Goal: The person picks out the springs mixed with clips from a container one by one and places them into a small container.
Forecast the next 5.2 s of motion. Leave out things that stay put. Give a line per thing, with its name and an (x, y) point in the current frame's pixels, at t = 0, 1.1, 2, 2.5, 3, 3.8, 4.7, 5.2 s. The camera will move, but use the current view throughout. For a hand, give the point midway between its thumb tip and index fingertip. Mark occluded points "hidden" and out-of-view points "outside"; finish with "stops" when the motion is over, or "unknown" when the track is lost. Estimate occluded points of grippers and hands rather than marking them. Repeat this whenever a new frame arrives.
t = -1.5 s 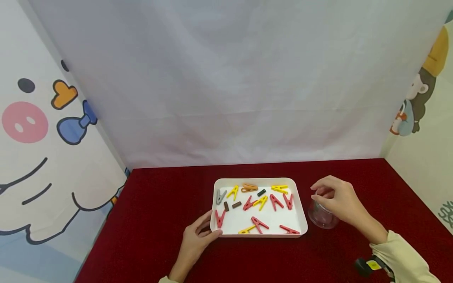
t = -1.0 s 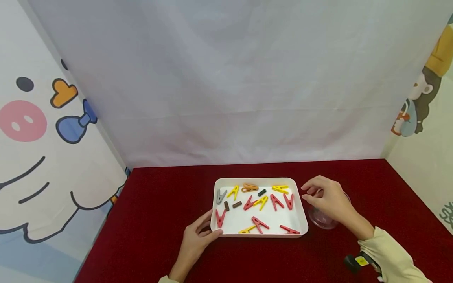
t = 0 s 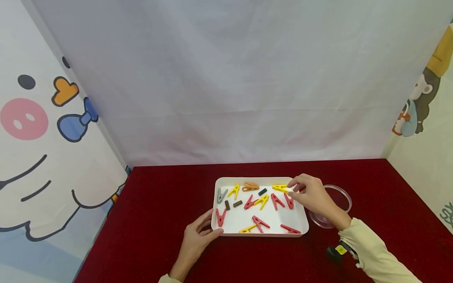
right hand: (283, 188) (270, 186) (265, 186) (262, 185) (258, 186) (255, 190) (258, 189) (258, 187)

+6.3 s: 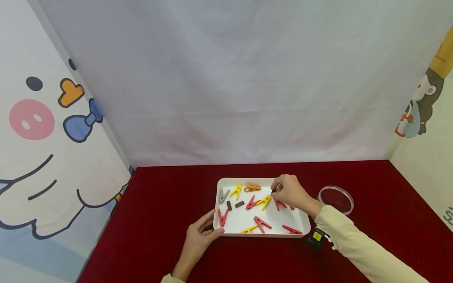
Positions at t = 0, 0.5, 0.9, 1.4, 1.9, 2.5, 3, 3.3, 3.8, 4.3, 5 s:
dark green spring: (274, 190) (275, 193) (277, 194) (280, 196) (282, 199) (287, 201) (293, 202) (296, 202) (301, 203) (306, 202) (312, 203)
right hand: (266, 190) (268, 192) (270, 193) (272, 196) (274, 198) (278, 200) (285, 202) (288, 201) (293, 201) (298, 201) (303, 201)

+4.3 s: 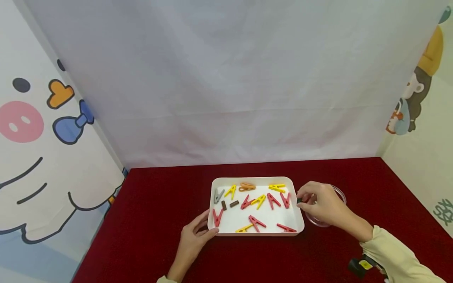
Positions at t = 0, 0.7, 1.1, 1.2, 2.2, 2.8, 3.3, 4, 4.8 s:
dark green spring: (299, 200) (306, 201) (310, 200) (311, 199) (321, 197) (325, 197) (326, 198) hidden hidden
right hand: (291, 199) (297, 199) (301, 198) (302, 197) (311, 196) (315, 196) (316, 196) (314, 195) (300, 193)

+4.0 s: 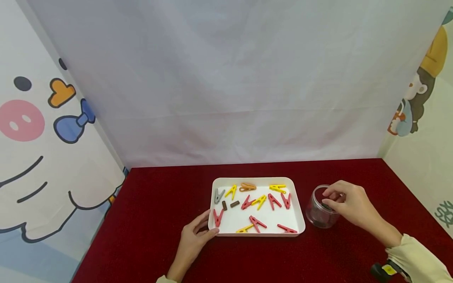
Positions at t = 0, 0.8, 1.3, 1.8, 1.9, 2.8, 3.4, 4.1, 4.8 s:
right hand: (315, 196) (301, 194) (295, 192) (285, 193) (283, 193) (267, 193) (254, 197) (246, 199) (238, 198)

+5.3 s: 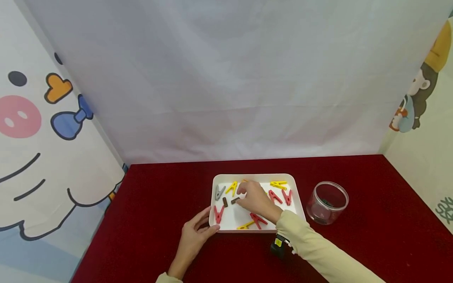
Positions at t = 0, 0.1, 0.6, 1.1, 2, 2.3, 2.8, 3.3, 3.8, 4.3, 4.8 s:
brown spring: (234, 200) (234, 200) (235, 199) (234, 200) (238, 193) (242, 188) (246, 187) (252, 192) (255, 196) (261, 194) (279, 189)
right hand: (235, 195) (234, 195) (231, 196) (230, 198) (230, 193) (234, 190) (239, 188) (245, 192) (247, 197) (252, 195) (271, 189)

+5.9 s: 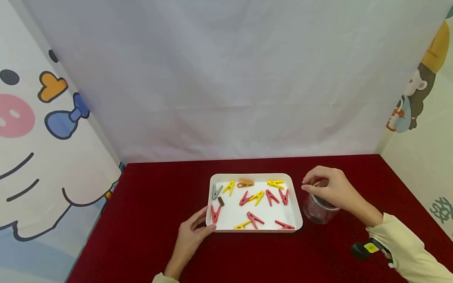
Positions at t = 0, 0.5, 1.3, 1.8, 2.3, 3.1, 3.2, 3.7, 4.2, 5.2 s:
brown spring: (306, 183) (314, 184) (319, 184) (324, 187) hidden hidden hidden hidden hidden hidden
right hand: (296, 184) (304, 184) (309, 185) (312, 188) (313, 190) (308, 187) (306, 186) (295, 185) (284, 185) (263, 188)

